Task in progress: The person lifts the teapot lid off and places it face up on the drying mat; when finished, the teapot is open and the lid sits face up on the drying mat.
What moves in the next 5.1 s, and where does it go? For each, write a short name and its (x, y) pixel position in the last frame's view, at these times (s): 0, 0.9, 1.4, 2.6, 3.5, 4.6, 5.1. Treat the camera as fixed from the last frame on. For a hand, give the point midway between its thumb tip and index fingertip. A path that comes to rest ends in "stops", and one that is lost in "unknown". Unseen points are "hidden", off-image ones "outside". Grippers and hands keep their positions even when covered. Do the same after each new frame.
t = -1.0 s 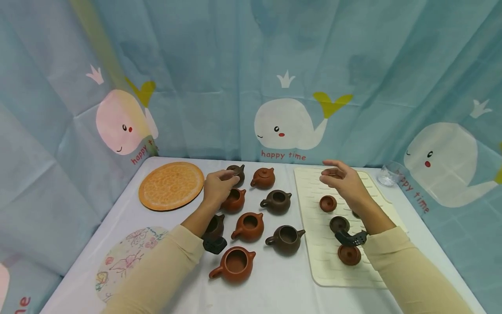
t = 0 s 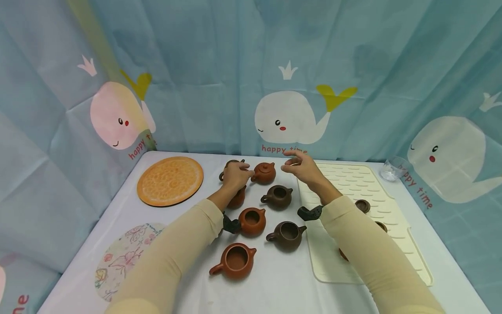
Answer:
small red clay teapot lid: (265, 168) (265, 168) (264, 169) (265, 164) (283, 155) (329, 162) (341, 169)
right hand: (278, 161) (262, 164) (259, 165) (263, 165) (281, 150) (322, 163) (336, 169)

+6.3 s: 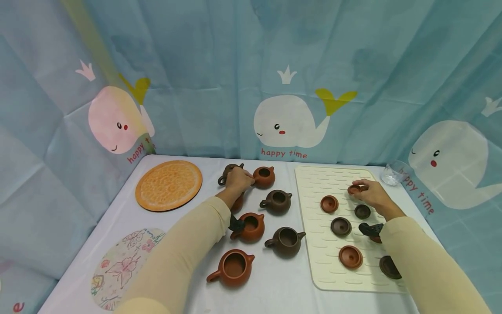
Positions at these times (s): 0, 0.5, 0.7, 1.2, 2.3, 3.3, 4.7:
left hand: (249, 180) (248, 180) (248, 180) (249, 181) (224, 161) (214, 176) (216, 179)
right hand: (350, 190) (348, 194) (347, 194) (349, 192) (349, 169) (315, 156) (243, 160)

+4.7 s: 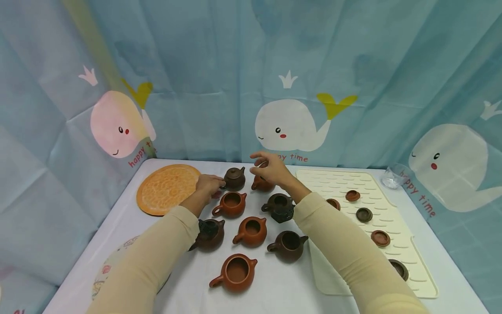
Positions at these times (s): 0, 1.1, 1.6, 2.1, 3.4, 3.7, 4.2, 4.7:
small dark brown clay teapot lid: (234, 173) (234, 172) (233, 172) (232, 171) (239, 165) (245, 160) (254, 158) (265, 158)
right hand: (245, 164) (229, 171) (226, 170) (228, 169) (236, 157) (239, 158) (247, 157) (260, 159)

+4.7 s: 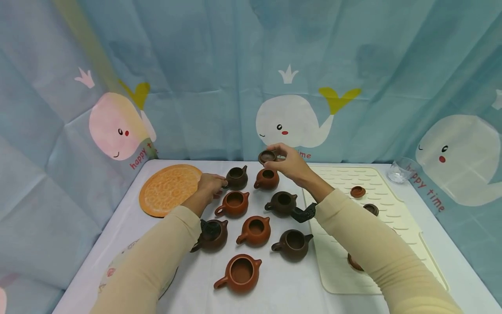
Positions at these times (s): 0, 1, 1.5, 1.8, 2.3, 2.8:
small dark brown clay teapot lid: (267, 157) (309, 157) (321, 161) (328, 165) (334, 173) (332, 180)
right hand: (261, 157) (303, 157) (317, 161) (323, 165) (329, 173) (329, 180)

